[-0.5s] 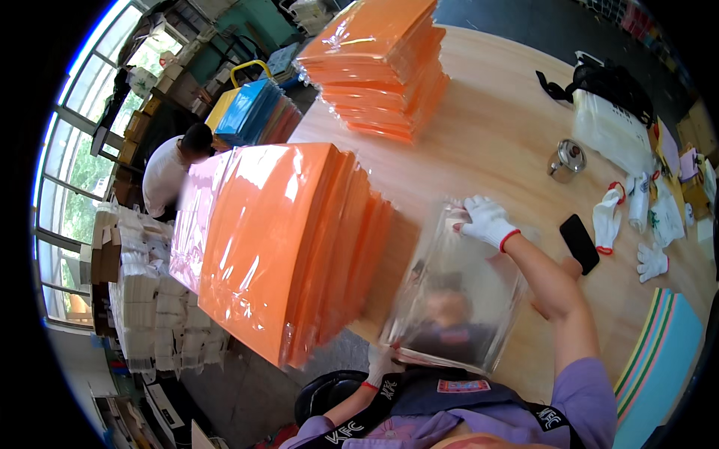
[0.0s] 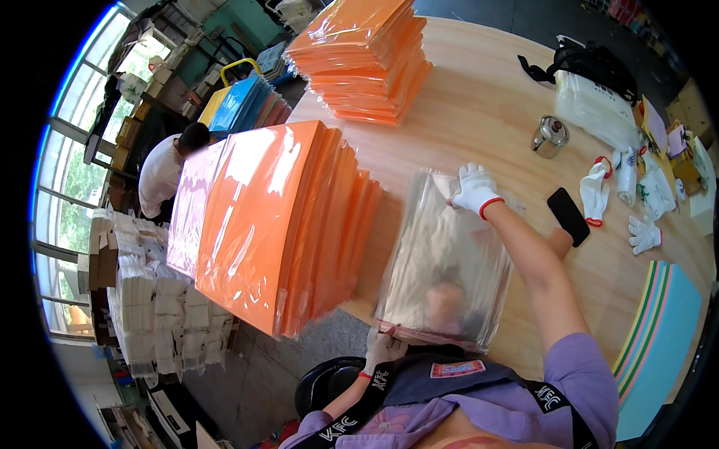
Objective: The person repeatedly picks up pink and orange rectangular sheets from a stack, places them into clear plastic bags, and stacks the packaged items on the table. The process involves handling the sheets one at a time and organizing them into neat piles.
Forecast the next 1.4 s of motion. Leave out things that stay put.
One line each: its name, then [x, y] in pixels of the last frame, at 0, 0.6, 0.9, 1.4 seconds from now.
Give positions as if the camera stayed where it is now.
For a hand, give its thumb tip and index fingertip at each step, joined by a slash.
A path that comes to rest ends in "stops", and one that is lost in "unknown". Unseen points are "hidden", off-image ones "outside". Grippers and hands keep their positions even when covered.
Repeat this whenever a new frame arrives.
stack of clear plastic bags: [446, 262] [439, 269] [443, 276] [440, 266]
left hand: [393, 330]/[390, 323] [397, 329]/[397, 322] [399, 328]/[402, 317] [385, 306]/[385, 305]
right hand: [451, 203]/[463, 177] [459, 215]/[465, 185] [459, 219]/[465, 192] [513, 221]/[513, 198]

